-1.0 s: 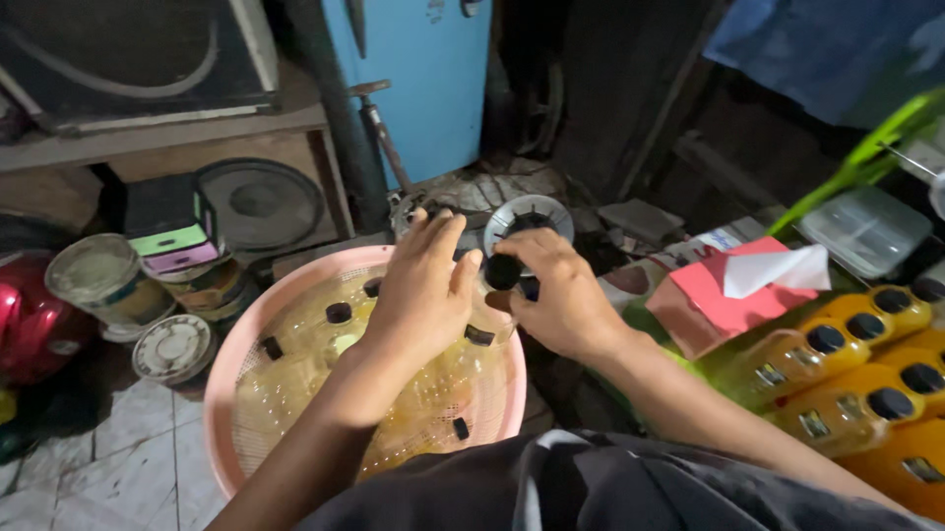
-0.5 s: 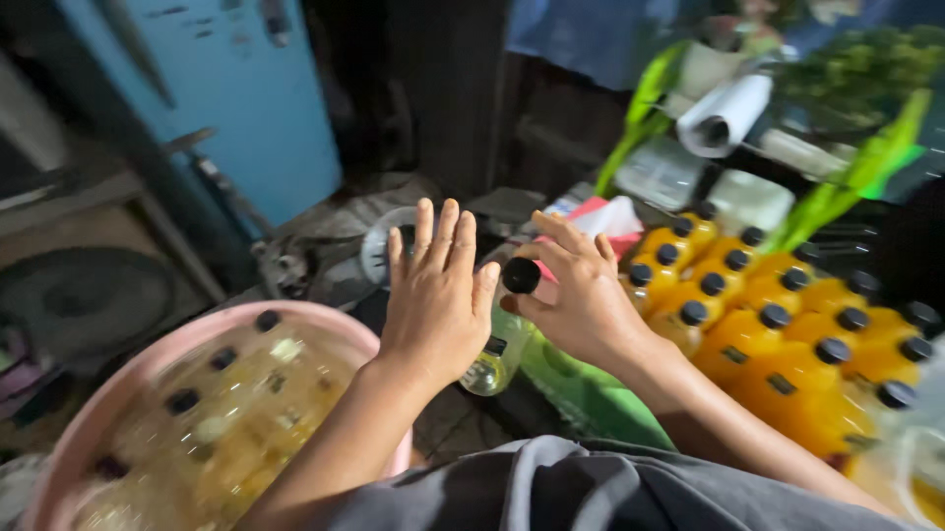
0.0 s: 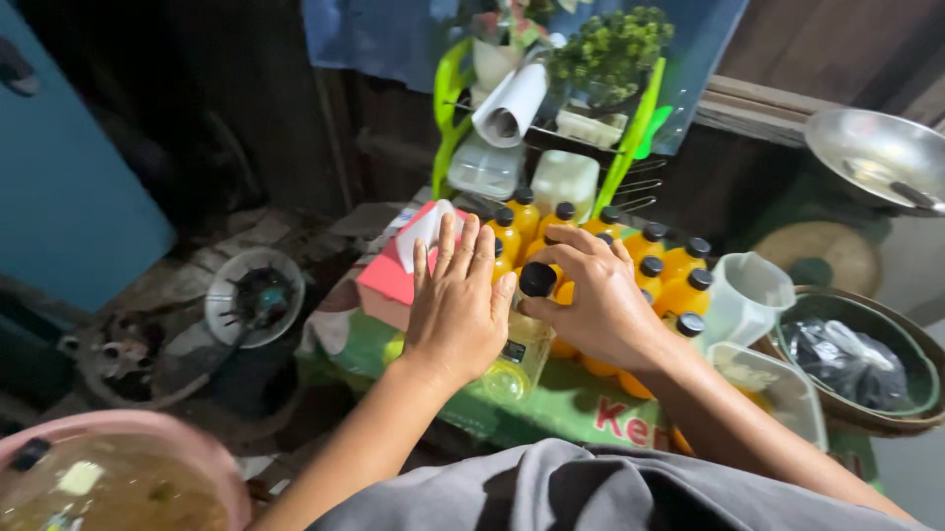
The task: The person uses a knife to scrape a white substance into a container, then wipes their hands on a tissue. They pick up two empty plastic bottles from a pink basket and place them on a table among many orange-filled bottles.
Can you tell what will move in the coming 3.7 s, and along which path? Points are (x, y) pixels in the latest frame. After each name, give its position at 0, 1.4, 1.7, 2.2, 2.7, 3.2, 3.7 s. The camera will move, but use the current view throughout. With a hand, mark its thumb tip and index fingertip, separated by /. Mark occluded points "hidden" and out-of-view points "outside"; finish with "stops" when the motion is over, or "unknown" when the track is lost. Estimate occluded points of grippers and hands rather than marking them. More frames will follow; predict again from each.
empty clear plastic bottle with black cap: (521, 339) (552, 361) (550, 364) (549, 365) (550, 364) (573, 354) hidden
left hand: (510, 278)/(484, 227) (556, 300)/(539, 251) (557, 301)/(540, 252) (555, 301)/(537, 251) (552, 303)/(534, 253) (576, 302)/(559, 246) (621, 293)/(608, 228)
right hand: (526, 308)/(535, 259) (561, 349)/(562, 311) (560, 349)/(563, 311) (553, 349)/(558, 311) (551, 351)/(559, 309) (604, 323)/(642, 259) (652, 319)/(722, 253)

